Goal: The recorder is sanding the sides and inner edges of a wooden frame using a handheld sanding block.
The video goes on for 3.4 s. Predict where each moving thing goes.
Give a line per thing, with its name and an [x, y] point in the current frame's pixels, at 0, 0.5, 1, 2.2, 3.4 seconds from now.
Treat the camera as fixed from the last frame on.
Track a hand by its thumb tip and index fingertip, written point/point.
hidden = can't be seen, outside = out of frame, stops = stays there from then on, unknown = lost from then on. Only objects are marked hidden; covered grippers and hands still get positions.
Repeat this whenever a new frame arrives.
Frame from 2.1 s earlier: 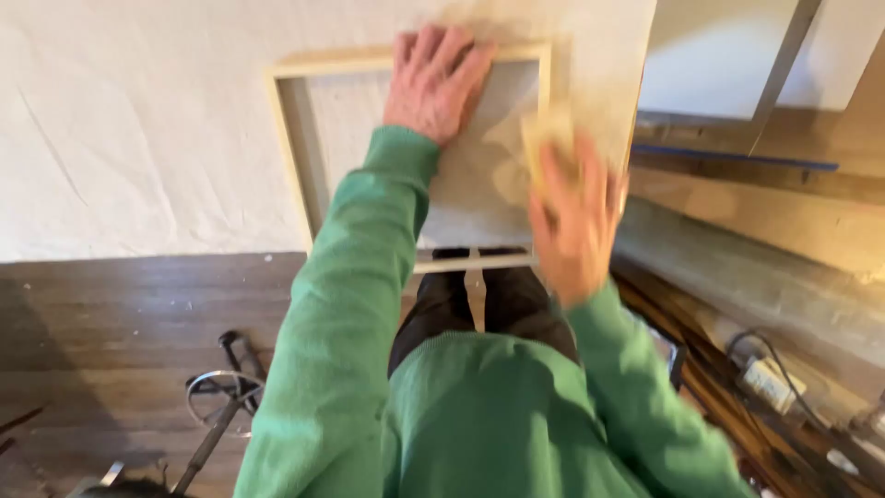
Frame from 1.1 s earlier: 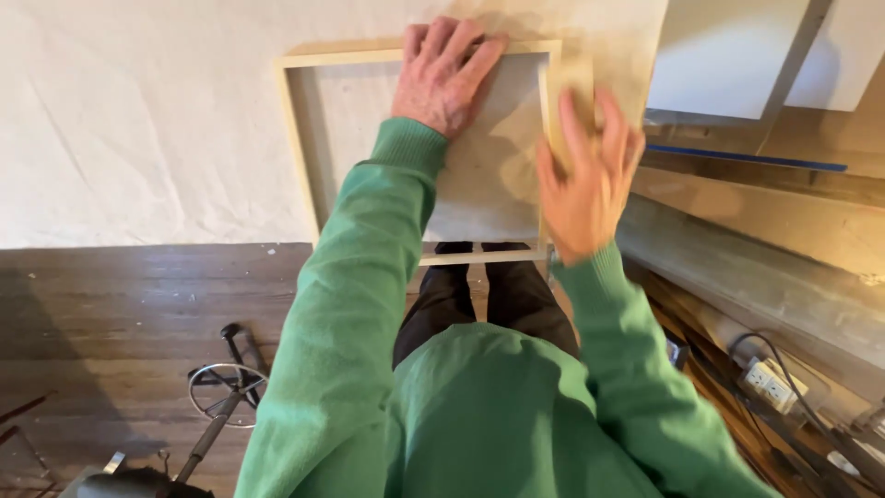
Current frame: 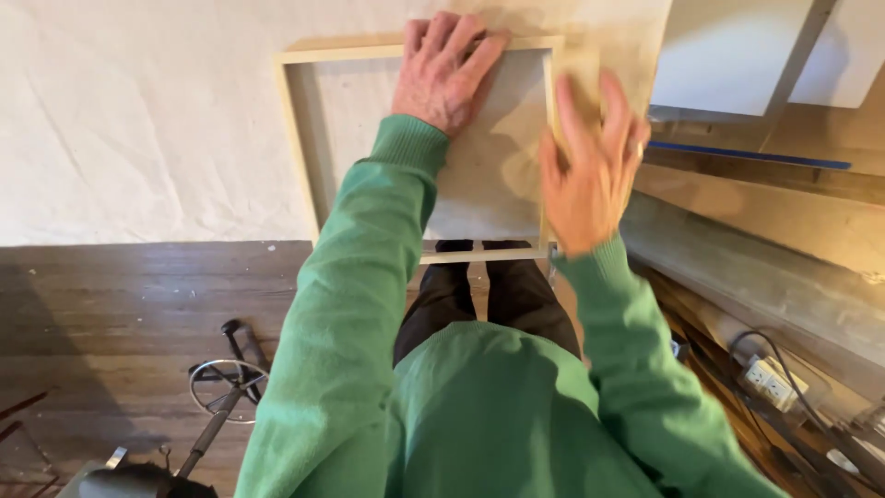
light wooden frame: [426, 155] [422, 154] [422, 153] [413, 149] [451, 128]
wooden sanding block: [581, 125] [578, 134] [568, 201] [582, 108] [716, 163]
left hand: [493, 52]/[504, 31] [494, 54]/[506, 33] [493, 44]/[504, 23] [483, 37]/[494, 22] [531, 49]/[550, 18]
right hand: [549, 135]/[557, 78] [545, 147]/[557, 88] [541, 210]/[546, 160] [556, 124]/[544, 69] [668, 198]/[653, 178]

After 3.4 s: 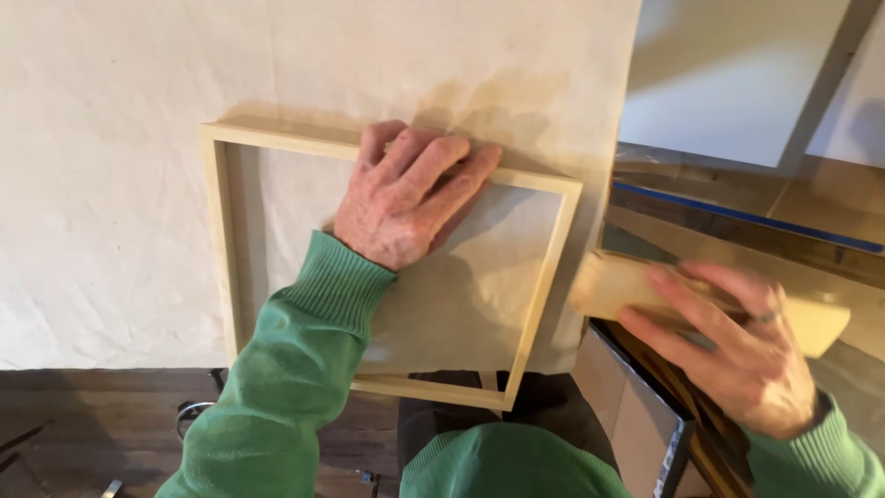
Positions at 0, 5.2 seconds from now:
wooden sanding block: [708, 304] [645, 230]
right hand: [651, 331]/[630, 314] [595, 272]/[542, 275]

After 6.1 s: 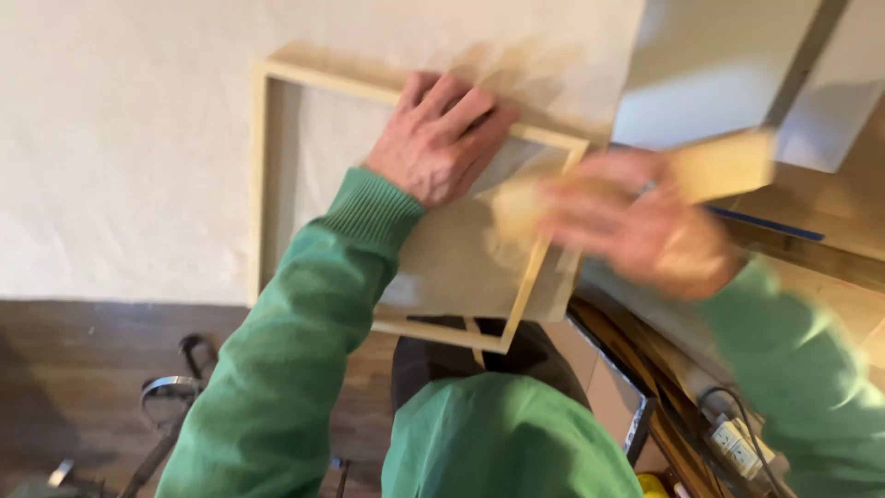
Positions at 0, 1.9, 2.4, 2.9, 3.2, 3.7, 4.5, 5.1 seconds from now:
light wooden frame: [404, 214] [407, 221] [402, 213] [474, 219] [504, 185] [498, 158] [495, 139] [454, 138]
wooden sanding block: [636, 187] [699, 165] [671, 275] [650, 320] [643, 314] [635, 314] stops
left hand: [498, 125]/[509, 105] [501, 132]/[509, 112] [496, 121]/[511, 95] [554, 87]/[569, 56] [571, 84]/[601, 47] [562, 70]/[594, 35] [544, 59]/[568, 12] [517, 272]/[536, 256]
right hand: [645, 236]/[607, 174] [623, 227]/[606, 192] [622, 339]/[591, 299] [632, 340]/[636, 311] [618, 331]/[625, 302] [616, 332]/[622, 305] [640, 329]/[665, 285] [661, 301]/[662, 267]

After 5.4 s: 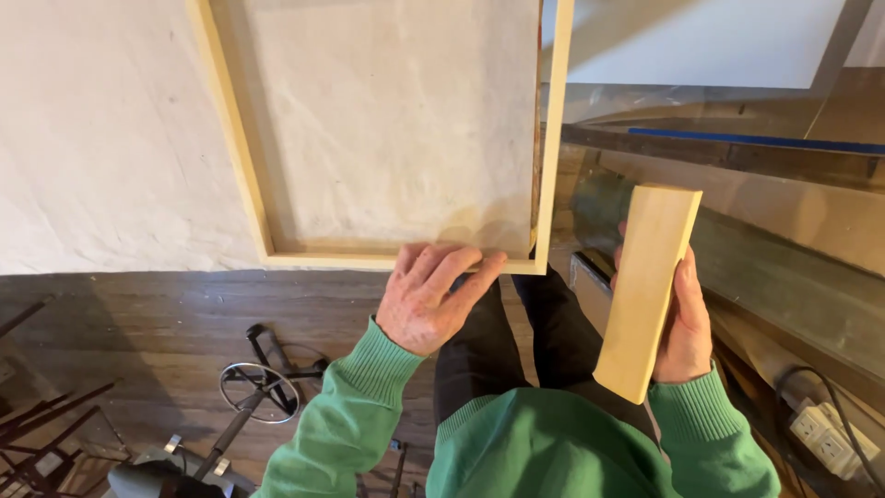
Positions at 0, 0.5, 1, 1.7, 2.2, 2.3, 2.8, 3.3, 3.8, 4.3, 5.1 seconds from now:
light wooden frame: [394, 118] [392, 126] [387, 121] [400, 126] [392, 120] [388, 121] [401, 121] [394, 140] [394, 148] [390, 141] [387, 126]
wooden sanding block: [647, 293] [628, 242] [615, 223] [596, 218] [610, 225] [610, 227] [598, 196] [565, 194] [567, 228] [560, 199] [563, 195]
left hand: [483, 263]/[504, 255] [483, 257]/[500, 252] [496, 236]/[528, 215] [510, 237]/[542, 214] [488, 226]/[541, 217] [489, 225]/[539, 207] [519, 273]/[553, 174] [514, 275]/[545, 154] [514, 284]/[546, 156] [503, 281]/[545, 153] [507, 276]/[543, 146]
right hand: [688, 264]/[677, 221] [673, 215]/[658, 176] [640, 217]/[649, 157] [596, 224]/[629, 162] [623, 232]/[650, 175] [617, 232]/[645, 173] [599, 210]/[625, 140] [558, 210]/[586, 142] [556, 233]/[588, 165] [549, 211]/[584, 138] [552, 222]/[585, 157]

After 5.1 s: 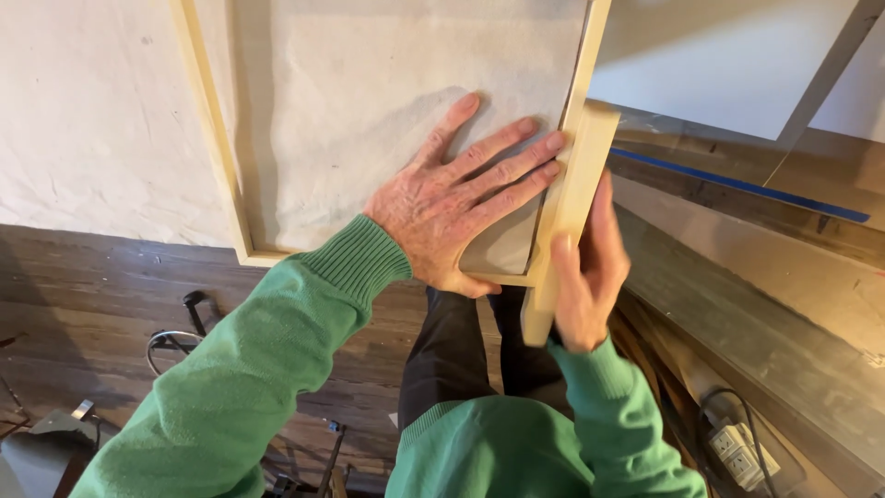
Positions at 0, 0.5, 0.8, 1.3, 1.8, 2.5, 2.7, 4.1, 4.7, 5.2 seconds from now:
light wooden frame: [393, 122] [386, 130] [386, 123] [378, 135] [400, 148] [411, 135] [399, 121] [401, 145] [392, 145] [398, 153]
wooden sanding block: [570, 221] [555, 255] [598, 105] [556, 242] [578, 216] [611, 51] [590, 65] [607, 71] [558, 217] [577, 162]
left hand: [499, 296]/[558, 168] [499, 302]/[559, 168] [496, 304]/[556, 166] [490, 302]/[547, 166] [502, 295]/[550, 169] [512, 295]/[539, 165] [516, 283]/[539, 161] [499, 298]/[558, 172] [488, 295]/[548, 171] [487, 286]/[551, 171]
right hand: [556, 247]/[597, 185] [556, 253]/[589, 188] [591, 142]/[641, 71] [555, 231]/[589, 165] [561, 231]/[598, 161] [575, 109]/[649, 11] [574, 122]/[620, 37] [606, 82]/[660, 5] [550, 229]/[588, 178] [563, 199]/[604, 144]

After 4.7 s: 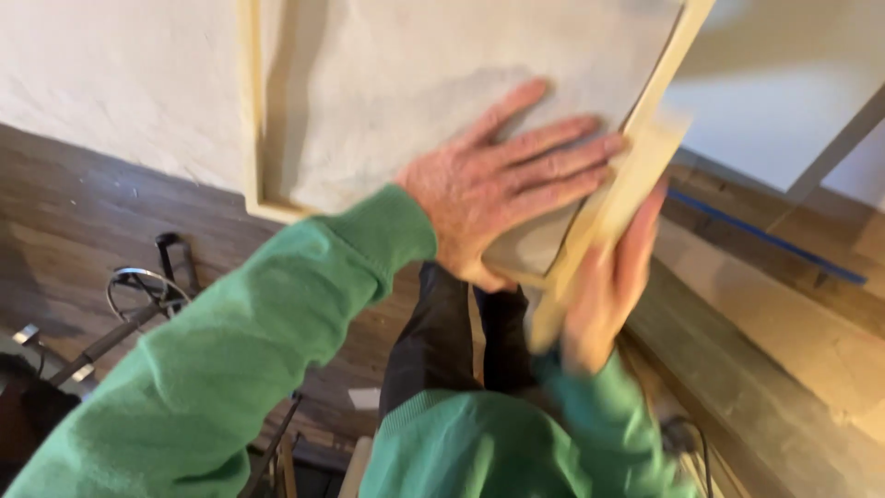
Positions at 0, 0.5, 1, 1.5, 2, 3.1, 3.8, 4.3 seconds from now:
light wooden frame: [436, 111] [442, 121] [433, 107] [431, 112] [432, 106] [431, 107] [429, 130] [426, 107]
wooden sanding block: [608, 228] [648, 171] [571, 283] [642, 162] [660, 121] [605, 241] [650, 185] [588, 272]
left hand: [506, 300]/[609, 175] [507, 291]/[616, 175] [500, 290]/[609, 166] [505, 292]/[618, 167] [506, 291]/[615, 168] [506, 309]/[605, 182] [513, 318]/[606, 194] [507, 314]/[606, 183]
right hand: [598, 241]/[652, 191] [621, 209]/[686, 155] [565, 294]/[615, 243] [617, 208]/[682, 154] [670, 134]/[735, 77] [601, 248]/[650, 197] [628, 211]/[696, 147] [589, 274]/[642, 218]

